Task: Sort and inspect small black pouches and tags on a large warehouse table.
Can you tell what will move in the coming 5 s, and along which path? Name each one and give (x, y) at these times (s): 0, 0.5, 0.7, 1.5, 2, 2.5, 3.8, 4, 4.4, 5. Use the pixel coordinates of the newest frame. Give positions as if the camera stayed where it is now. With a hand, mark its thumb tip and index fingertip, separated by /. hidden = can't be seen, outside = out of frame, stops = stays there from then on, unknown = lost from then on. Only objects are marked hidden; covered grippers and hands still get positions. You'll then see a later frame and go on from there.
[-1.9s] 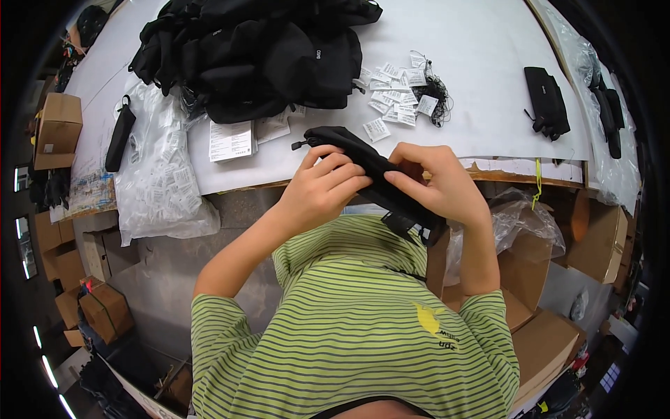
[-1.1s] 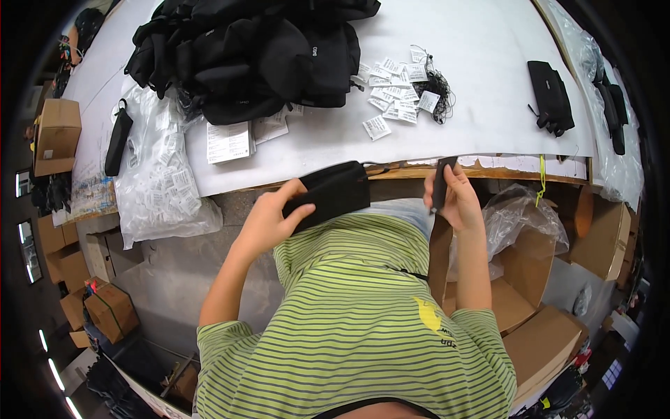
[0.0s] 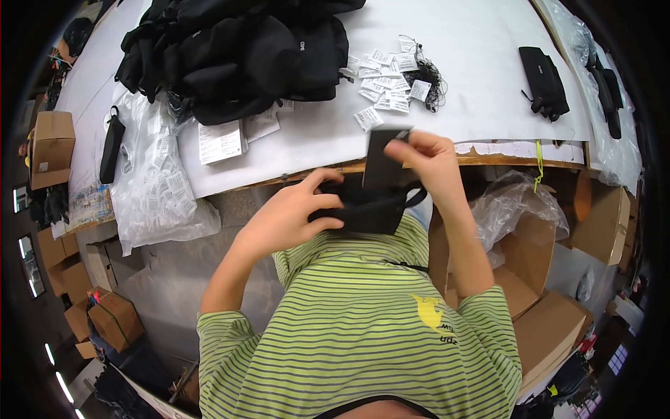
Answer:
black zippered pouch: (361, 207) (371, 213) (376, 213) (283, 147) (341, 174) (321, 164) (334, 170) (350, 182) (492, 89) (540, 73)
left hand: (340, 228)/(336, 211) (377, 148)/(367, 140) (369, 121)/(358, 110) (331, 147)/(322, 122) (371, 171)/(368, 145) (341, 138)/(348, 131) (319, 174)/(286, 125) (328, 194)/(325, 157) (293, 177)/(313, 170) (319, 220)/(322, 216)
right hand: (391, 148)/(404, 162) (385, 234)/(392, 217) (392, 235)/(403, 217) (397, 152)/(404, 154) (407, 132)/(398, 111) (386, 171)/(395, 161) (412, 173)/(405, 141) (428, 171)/(425, 147) (494, 113)/(492, 103) (528, 86)/(539, 82)

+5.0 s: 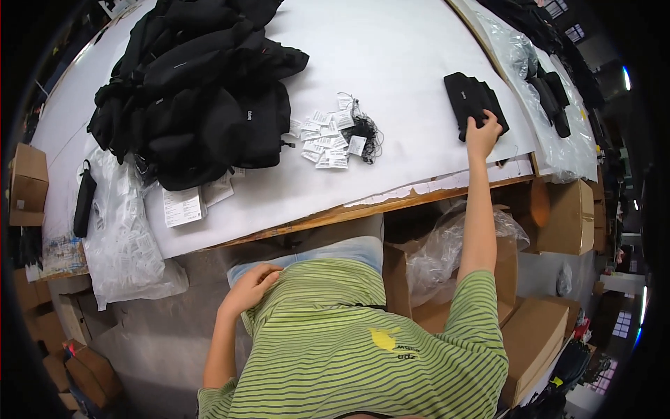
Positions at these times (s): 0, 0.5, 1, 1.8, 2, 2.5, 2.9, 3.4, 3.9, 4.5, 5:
black zippered pouch: (222, 128) (222, 128) (222, 128) (222, 128) (222, 128) (222, 128) (222, 128) (222, 128) (222, 128) (249, 106) (282, 159)
black zippered pouch: (265, 125) (265, 125) (265, 125) (265, 125) (265, 125) (265, 125) (265, 125) (265, 125) (265, 125) (285, 75) (328, 137)
black and white hang tag: hidden (186, 204) (183, 204) (157, 220) (178, 215) (232, 212) (251, 229) (278, 244) (279, 215) (311, 216) (319, 217)
thin black tag string: hidden hidden (376, 134) (395, 136) (376, 143) (269, 191) (272, 203) (285, 219) (282, 205) (316, 201) (323, 203)
left hand: (277, 275)/(279, 271) (172, 204)/(152, 199) (178, 205)/(157, 196) (151, 219)/(143, 218) (181, 218)/(164, 211) (244, 209)/(235, 206) (263, 218)/(256, 210) (273, 220)/(278, 220) (272, 194)/(270, 186) (251, 107)/(236, 96) (261, 141)/(232, 128)
right hand: (464, 117)/(475, 109) (380, 135)/(385, 134) (380, 136)/(384, 137) (412, 147)/(413, 144) (421, 129)/(424, 129) (276, 196)/(280, 193) (276, 208)/(282, 206) (289, 220)/(293, 215) (291, 216)/(296, 218) (321, 212)/(324, 213) (328, 212)/(329, 213)

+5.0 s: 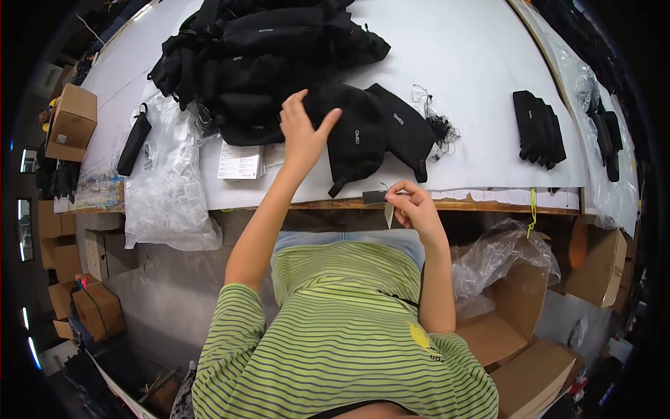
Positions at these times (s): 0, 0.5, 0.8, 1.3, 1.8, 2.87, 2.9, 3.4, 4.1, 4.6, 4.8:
black zippered pouch: (354, 136) (367, 140) (370, 140) (370, 137) (369, 139) (360, 141) (360, 141) (363, 141) (363, 161) (342, 182) (352, 184)
black and white hang tag: (378, 200) (373, 206) (370, 210) (365, 218) hidden hidden hidden hidden hidden hidden (384, 250)
thin black tag string: (385, 188) (365, 203) (387, 209) (374, 203) (371, 202) (373, 202) (373, 202) (374, 212) hidden hidden hidden
left hand: (336, 114)/(309, 96) (356, 203)/(355, 199) (369, 206)/(370, 200) (364, 203)/(366, 195) (362, 203)/(366, 197) (369, 212)/(366, 210) (369, 212)/(366, 210) (371, 215)/(366, 213) (390, 264)/(383, 254) (387, 247)/(383, 240) (344, 217)/(344, 204)
right hand: (389, 197)/(389, 199) (371, 208)/(375, 206) (394, 214)/(399, 214) (378, 214)/(380, 208) (373, 212)/(377, 204) (375, 202)/(383, 206) (374, 202)/(383, 206) (375, 207)/(383, 215) (357, 196)/(384, 164) (361, 191)/(369, 161) (372, 190)/(365, 173)

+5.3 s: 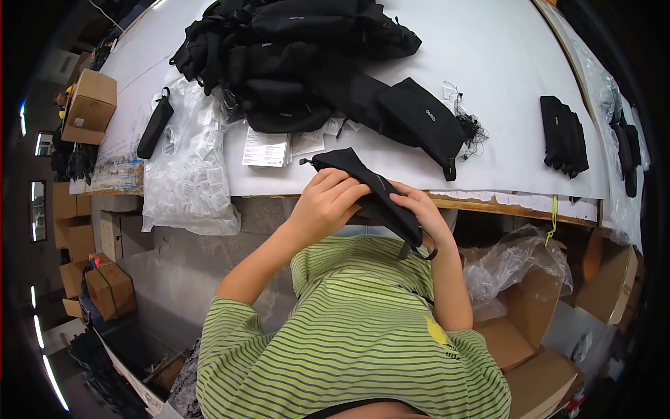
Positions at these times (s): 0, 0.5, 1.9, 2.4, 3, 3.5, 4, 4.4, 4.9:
black zippered pouch: (372, 194) (359, 185) (357, 246) (377, 209) (366, 231) (379, 196) (337, 169) (365, 201) (356, 191)
black and white hang tag: (405, 249) (407, 251) (437, 160) (374, 197) hidden hidden hidden hidden hidden
small white sachet: hidden hidden hidden hidden (316, 138) (379, 185) hidden hidden hidden
left hand: (353, 203)/(365, 191) (341, 194)/(347, 183) (344, 256)/(340, 239) (374, 231)/(371, 215) (318, 139)/(320, 124) (364, 178)/(361, 160) (343, 168)/(341, 152) (374, 191)/(374, 171) (356, 166)/(366, 163)
right hand: (391, 196)/(379, 182) (397, 206)/(372, 200) (437, 166)/(424, 163) (392, 208)/(398, 205) (390, 251)/(399, 241) (398, 219)/(405, 211) (403, 190)/(402, 190) (421, 165)/(394, 159) (392, 203)/(397, 197)

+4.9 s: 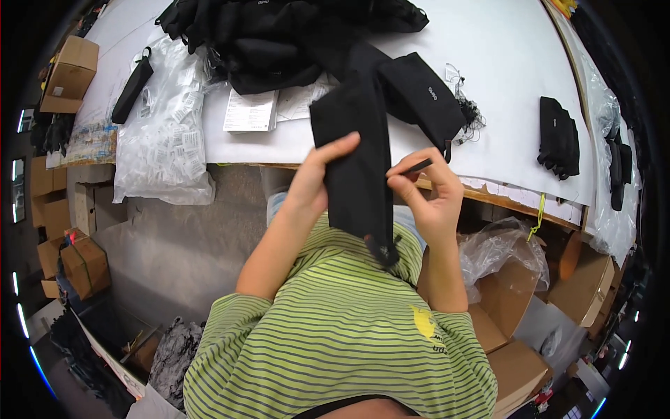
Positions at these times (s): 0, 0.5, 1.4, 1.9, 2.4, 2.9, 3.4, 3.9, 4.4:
black zippered pouch: (356, 162) (350, 134) (383, 171) (388, 168) (555, 127) (546, 126) stops
black and white hang tag: hidden hidden (253, 108) (253, 108) (253, 108) (253, 110) (253, 111) (243, 112) (219, 128)
thin black tag string: hidden hidden hidden hidden hidden hidden (479, 125) (507, 97) (492, 104)
left hand: (352, 136)/(362, 135) (326, 114)/(348, 114) (339, 152)/(336, 142) (322, 115)/(329, 114) (293, 140)/(298, 124) (271, 110)/(255, 87) (264, 106)/(230, 97) (241, 112)/(214, 107) (210, 125)/(193, 121)
right hand: (390, 179)/(396, 174) (388, 193)/(405, 157) (435, 181)/(438, 161) (431, 171)/(435, 153) (568, 157)/(573, 154) (544, 142)/(562, 148) (483, 129)/(486, 131) (522, 93)/(523, 96) (507, 105)/(501, 110)

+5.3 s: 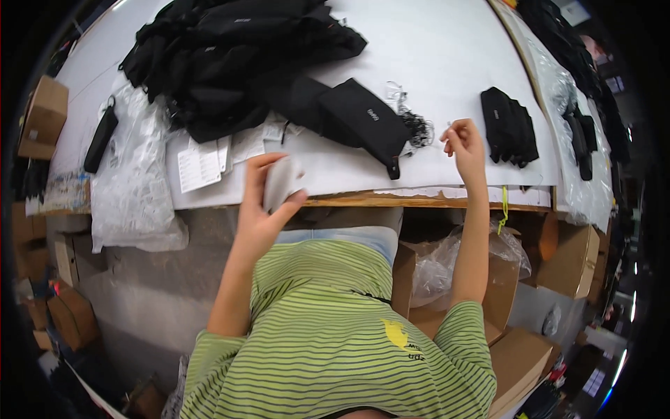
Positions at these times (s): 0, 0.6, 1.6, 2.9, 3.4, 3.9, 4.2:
black zippered pouch: (365, 119) (365, 119) (365, 119) (363, 121) (359, 138) (359, 143) (360, 144)
black and white hang tag: (281, 184) (303, 200) (341, 229) hidden hidden hidden hidden
thin black tag string: (448, 128) (334, 182) (351, 206) (411, 193) (347, 198) (350, 204) (350, 204)
left hand: (301, 193)/(283, 159) (323, 193)/(316, 182) (347, 205)/(348, 204) (381, 177)/(386, 173) (339, 197)/(340, 187) (338, 207)/(340, 197) (335, 197)/(333, 194)
right hand: (443, 132)/(444, 135) (339, 183)/(344, 178) (351, 213)/(356, 204) (404, 204)/(404, 206) (353, 203)/(354, 198) (352, 213)/(354, 203) (352, 210)/(356, 204)

